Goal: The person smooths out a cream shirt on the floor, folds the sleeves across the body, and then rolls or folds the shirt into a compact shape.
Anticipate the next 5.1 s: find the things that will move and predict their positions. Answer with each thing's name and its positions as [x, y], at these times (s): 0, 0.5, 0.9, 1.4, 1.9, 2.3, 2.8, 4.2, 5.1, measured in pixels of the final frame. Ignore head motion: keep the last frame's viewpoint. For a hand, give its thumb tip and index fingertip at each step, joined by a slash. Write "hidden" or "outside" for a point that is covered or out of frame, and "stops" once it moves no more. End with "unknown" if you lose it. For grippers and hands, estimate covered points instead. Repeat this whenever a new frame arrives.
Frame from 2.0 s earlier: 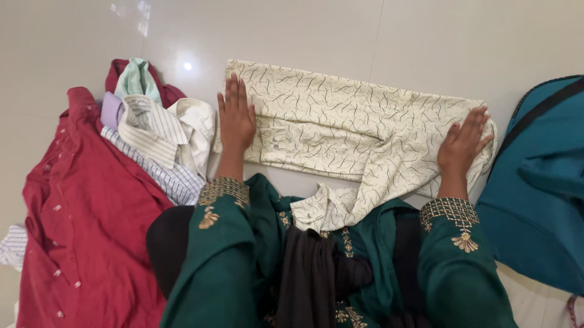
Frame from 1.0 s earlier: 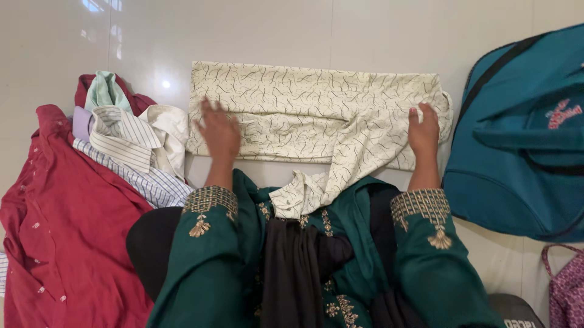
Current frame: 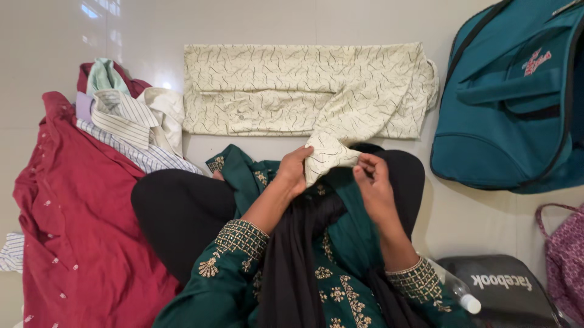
cream patterned shirt: [315, 96] [319, 103] [317, 110] [317, 112] [318, 109] [317, 111] [316, 107] stops
left hand: [311, 148]/[321, 145] [336, 185]/[331, 165] [330, 178]/[341, 174] [332, 193]/[309, 161] [310, 166]/[322, 160] [324, 160]/[333, 161] [336, 176]/[334, 164] [333, 178]/[332, 173] [333, 176]/[330, 169]
right hand: [356, 169]/[361, 157] [372, 172]/[375, 161] [390, 189]/[391, 179] [362, 212]/[394, 183] [380, 191]/[375, 175] [376, 186]/[375, 179] [341, 179]/[344, 173] stops

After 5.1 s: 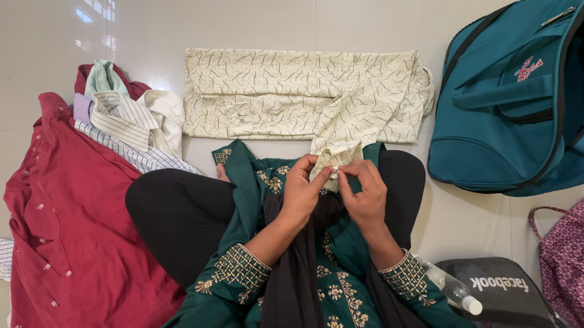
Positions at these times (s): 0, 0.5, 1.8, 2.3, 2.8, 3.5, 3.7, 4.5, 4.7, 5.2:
cream patterned shirt: [314, 99] [315, 99] [317, 87] [313, 84] [314, 77] [301, 56] [309, 72] [309, 87] stops
left hand: [331, 171]/[328, 163] [316, 157]/[315, 151] unknown
right hand: [339, 172]/[343, 168] [388, 146]/[384, 144] [387, 93]/[385, 95] [383, 97]/[387, 95] [334, 110]/[329, 115] [282, 140]/[290, 111] [292, 139]/[292, 124] [373, 91]/[375, 84] [370, 92]/[376, 85] [388, 85]/[391, 89]

